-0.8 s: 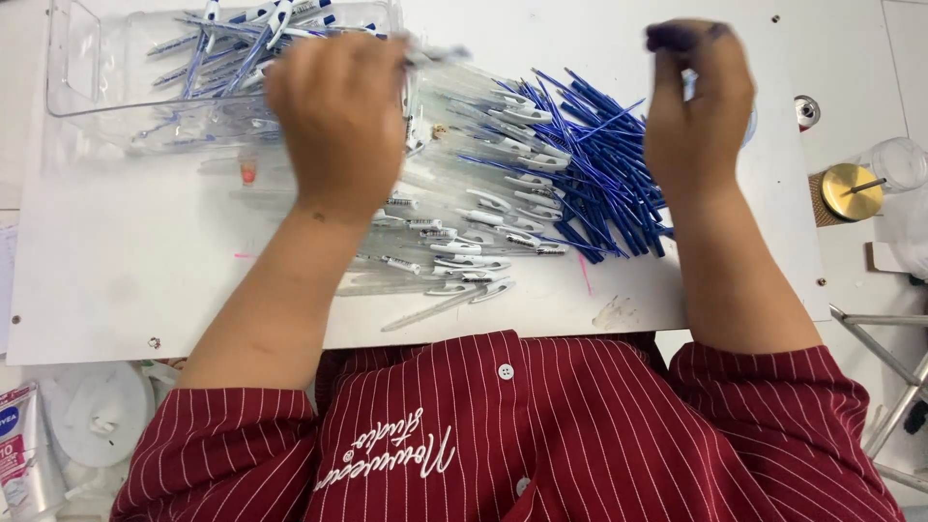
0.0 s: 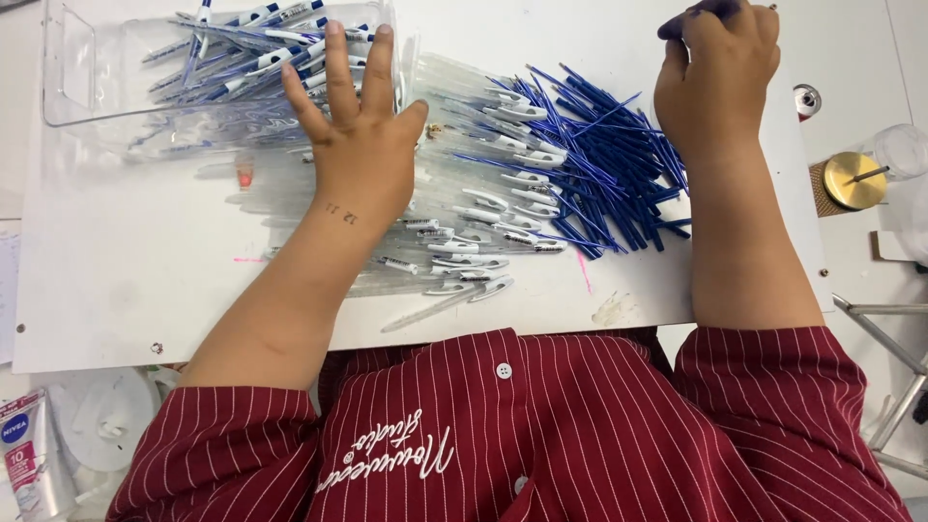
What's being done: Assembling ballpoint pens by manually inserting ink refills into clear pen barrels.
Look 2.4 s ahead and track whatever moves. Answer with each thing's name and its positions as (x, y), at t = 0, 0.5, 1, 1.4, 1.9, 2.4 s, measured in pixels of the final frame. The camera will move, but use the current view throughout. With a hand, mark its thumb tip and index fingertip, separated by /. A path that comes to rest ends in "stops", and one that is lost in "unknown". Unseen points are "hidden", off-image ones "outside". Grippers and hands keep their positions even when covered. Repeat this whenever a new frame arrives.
left hand: (380, 139)/(409, 141) (414, 133)/(426, 154) (502, 159)/(489, 140) (494, 160)/(489, 147) (495, 170)/(492, 145) (489, 168)/(488, 150)
right hand: (685, 43)/(670, 38) (685, 55)/(688, 46) (698, 80)/(701, 75) (702, 97)/(697, 85) (717, 64)/(719, 87) (724, 103)/(701, 89)

